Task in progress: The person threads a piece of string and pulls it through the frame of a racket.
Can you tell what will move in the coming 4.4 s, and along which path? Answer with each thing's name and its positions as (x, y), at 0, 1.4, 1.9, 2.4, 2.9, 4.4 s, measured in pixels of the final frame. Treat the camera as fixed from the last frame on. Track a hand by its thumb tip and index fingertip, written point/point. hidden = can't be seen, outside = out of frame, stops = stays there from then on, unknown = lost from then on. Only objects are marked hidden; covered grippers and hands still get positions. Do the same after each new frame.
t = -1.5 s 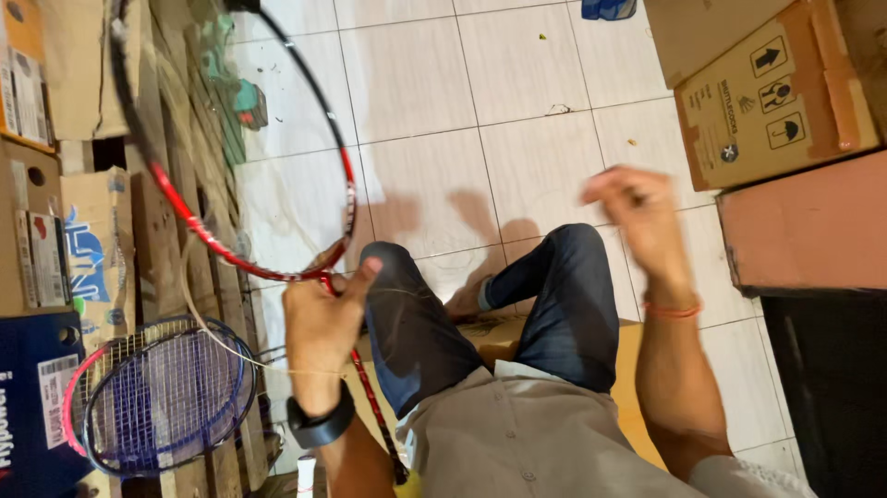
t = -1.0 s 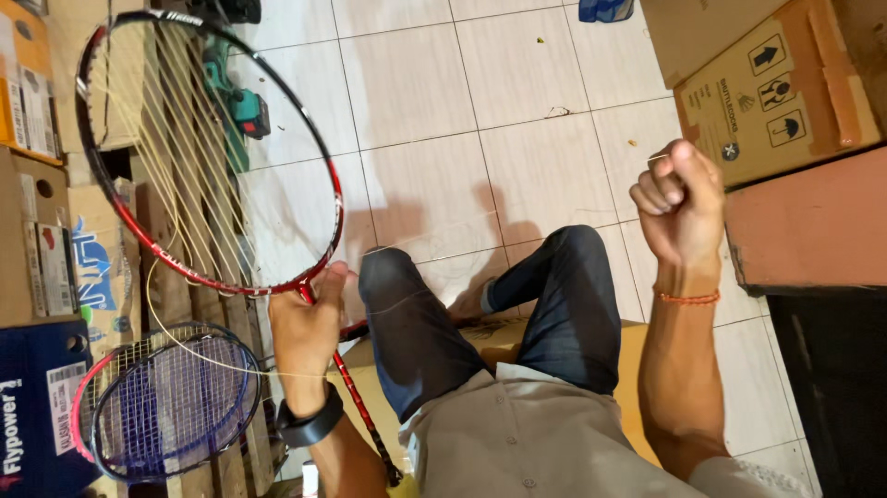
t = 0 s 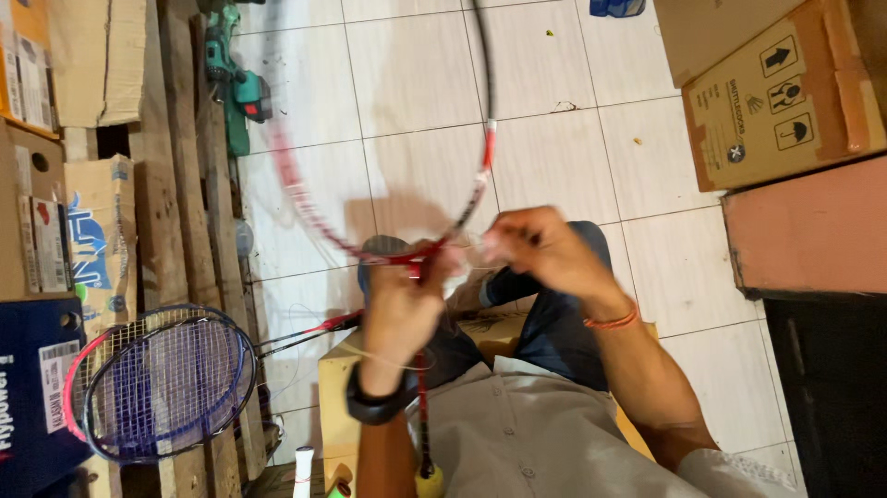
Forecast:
red and black badminton racket: (414, 259) (297, 283) (307, 281) (408, 270) (415, 280) (328, 269)
thin pale racket string: (381, 145) (216, 168) (230, 169) (375, 162) (382, 163) (262, 161)
left hand: (464, 257)/(457, 274) (330, 270)/(338, 293) (348, 263)/(350, 314) (449, 264)/(453, 279) (473, 274)/(467, 266) (364, 259)/(377, 254)
right hand: (487, 237)/(482, 252) (657, 171)/(642, 192) (683, 169)/(695, 198) (500, 247)/(499, 262) (489, 248)/(490, 266) (724, 163)/(714, 188)

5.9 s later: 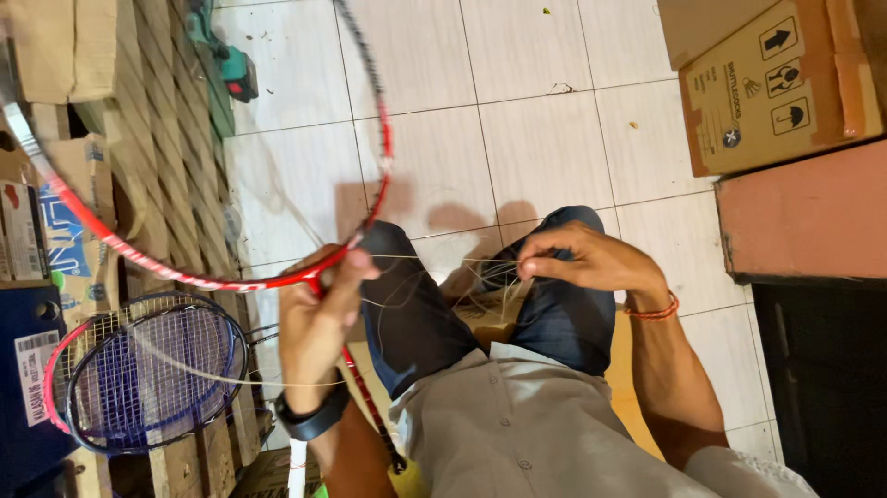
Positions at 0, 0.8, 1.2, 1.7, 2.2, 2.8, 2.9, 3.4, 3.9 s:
red and black badminton racket: (308, 275) (434, 263) (320, 278) (356, 265) (289, 268) (408, 260) (402, 260) (400, 253) (436, 294)
thin pale racket string: (201, 152) (411, 139) (222, 150) (285, 145) (184, 151) (378, 129) (367, 131) (377, 118) (423, 176)
left hand: (355, 259)/(372, 282) (480, 286)/(465, 304) (368, 266)/(370, 280) (402, 255)/(406, 271) (335, 244)/(314, 309) (455, 255)/(458, 282) (451, 250)/(453, 277) (416, 231)/(417, 217) (435, 285)/(478, 311)
right hand: (524, 271)/(517, 277) (504, 278)/(504, 284) (582, 178)/(572, 191) (522, 198)/(509, 177) (718, 120)/(699, 153) (516, 256)/(495, 283) (523, 261)/(496, 281) (614, 181)/(610, 180) (601, 123)/(601, 117)

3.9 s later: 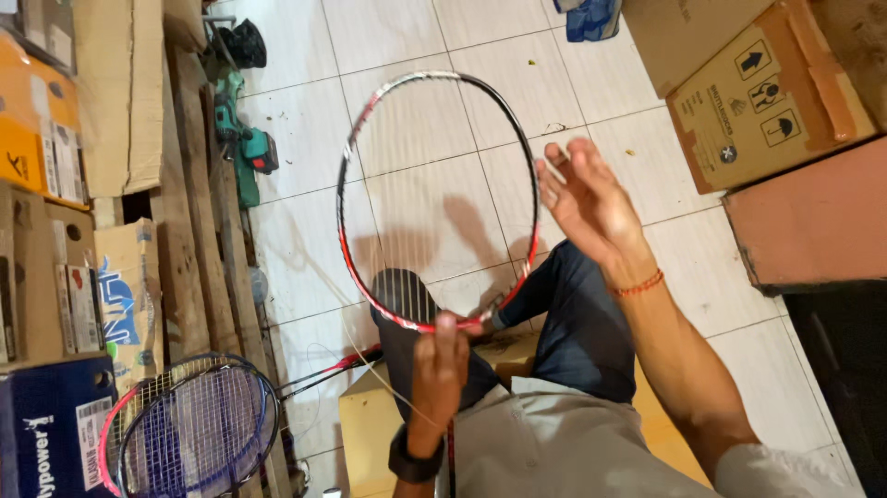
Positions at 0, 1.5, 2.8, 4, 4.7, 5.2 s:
red and black badminton racket: (445, 328) (454, 381) (457, 380) (439, 333) (439, 337) (423, 304)
thin pale racket string: (423, 221) (435, 265) (441, 263) (395, 179) (394, 180) (376, 175)
left hand: (442, 319)/(487, 340) (457, 374)/(490, 381) (468, 381)/(497, 386) (446, 346)/(469, 367) (452, 348)/(473, 335) (453, 349)/(449, 363)
right hand: (574, 159)/(574, 154) (492, 66)/(492, 62) (483, 105)/(478, 103) (465, 296)/(464, 287) (462, 307)/(461, 299) (458, 319)/(446, 319)

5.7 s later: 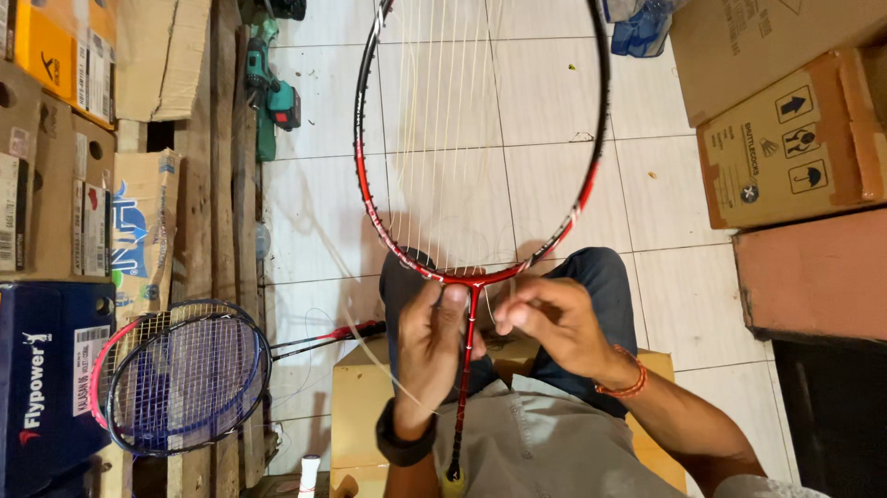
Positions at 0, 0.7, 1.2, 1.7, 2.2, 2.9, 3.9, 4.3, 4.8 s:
red and black badminton racket: (475, 282) (474, 286) (474, 293) (458, 334) (456, 371) (454, 373) stops
thin pale racket string: (446, 145) (446, 145) (457, 150) (467, 209) (479, 247) (481, 244) (481, 248) stops
left hand: (456, 295)/(466, 318) (462, 289)/(484, 308) (474, 303)/(466, 260) (468, 342)/(482, 339) (467, 382)/(477, 363) (467, 383)/(479, 365) stops
right hand: (513, 313)/(500, 319) (496, 324)/(486, 338) (498, 309)/(497, 322) (552, 205)/(546, 208) (561, 146)/(555, 152) (563, 142)/(556, 154) (561, 141)/(553, 148) (567, 138)/(561, 146) (571, 132)/(558, 135)

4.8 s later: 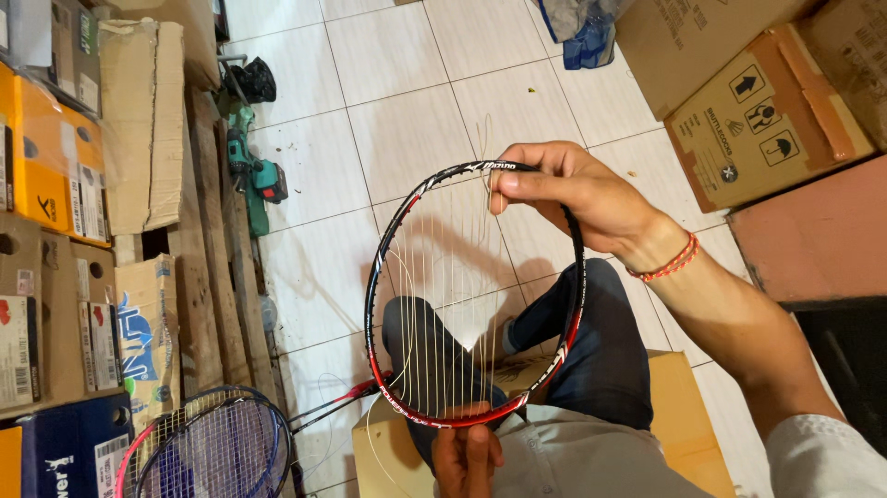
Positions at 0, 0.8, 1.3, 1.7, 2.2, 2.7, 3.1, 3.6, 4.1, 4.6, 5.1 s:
red and black badminton racket: (463, 423) (467, 418) (469, 421) (468, 421) (470, 421) (459, 395) (450, 331) (441, 345) (461, 357) (461, 356) (441, 359)
thin pale racket string: (450, 304) (457, 299) (464, 300) (462, 302) (463, 303) (448, 286) (425, 211) (395, 218) (413, 226) (413, 228) (392, 226)
left hand: (476, 426)/(488, 405) (479, 427)/(492, 407) (482, 430)/(496, 407) (482, 428)/(496, 409) (481, 429)/(496, 408) (469, 404)/(484, 386) (462, 335)/(477, 315) (457, 349)/(460, 381) (478, 358)/(487, 352) (478, 358)/(486, 344) (483, 380)/(484, 393)
right hand: (502, 185)/(493, 188) (659, 120)/(619, 122) (545, 135)/(547, 108) (544, 138)/(544, 117) (539, 150)/(532, 125) (518, 191)/(524, 147) (499, 155)/(493, 154) (502, 364)/(510, 364) (480, 330)/(485, 327) (479, 332)/(482, 331) (475, 348)/(475, 359)

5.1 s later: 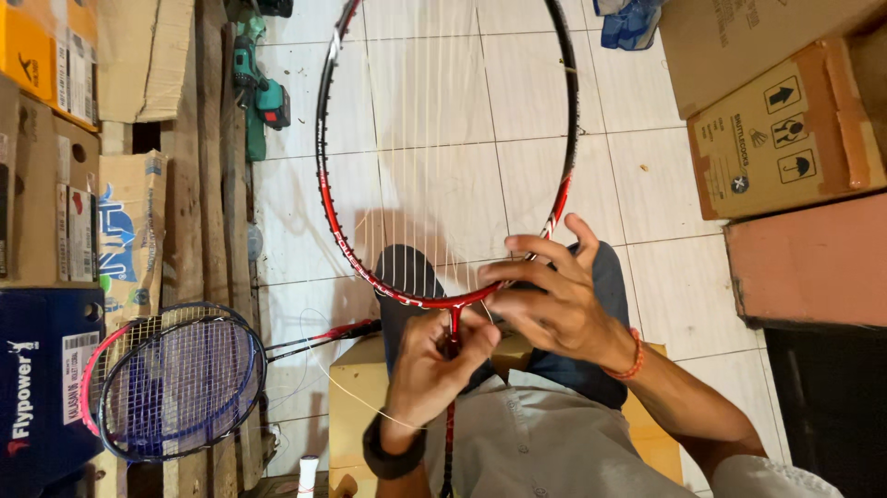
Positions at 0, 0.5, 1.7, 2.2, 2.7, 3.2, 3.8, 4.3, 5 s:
red and black badminton racket: (455, 303) (447, 291) (439, 261) (431, 261) (436, 264) (441, 262) (421, 285) (436, 274) (450, 262)
thin pale racket string: (430, 152) (422, 151) (412, 133) (401, 128) (410, 133) (413, 131) (413, 140) (410, 140) (428, 111)
left hand: (496, 330)/(492, 344) (469, 298)/(453, 348) (457, 266)/(464, 277) (453, 269)/(455, 270) (442, 271)/(444, 282) (457, 263)/(456, 285) (439, 288)/(443, 293) (443, 281)/(445, 283) (470, 264)/(464, 287)
right hand: (495, 296)/(492, 307) (584, 294)/(588, 288) (473, 269)/(488, 302) (490, 232)/(484, 225) (480, 285)/(501, 302) (512, 249)/(514, 276) (493, 282)/(503, 288) (471, 285)/(503, 311) (491, 263)/(522, 299)

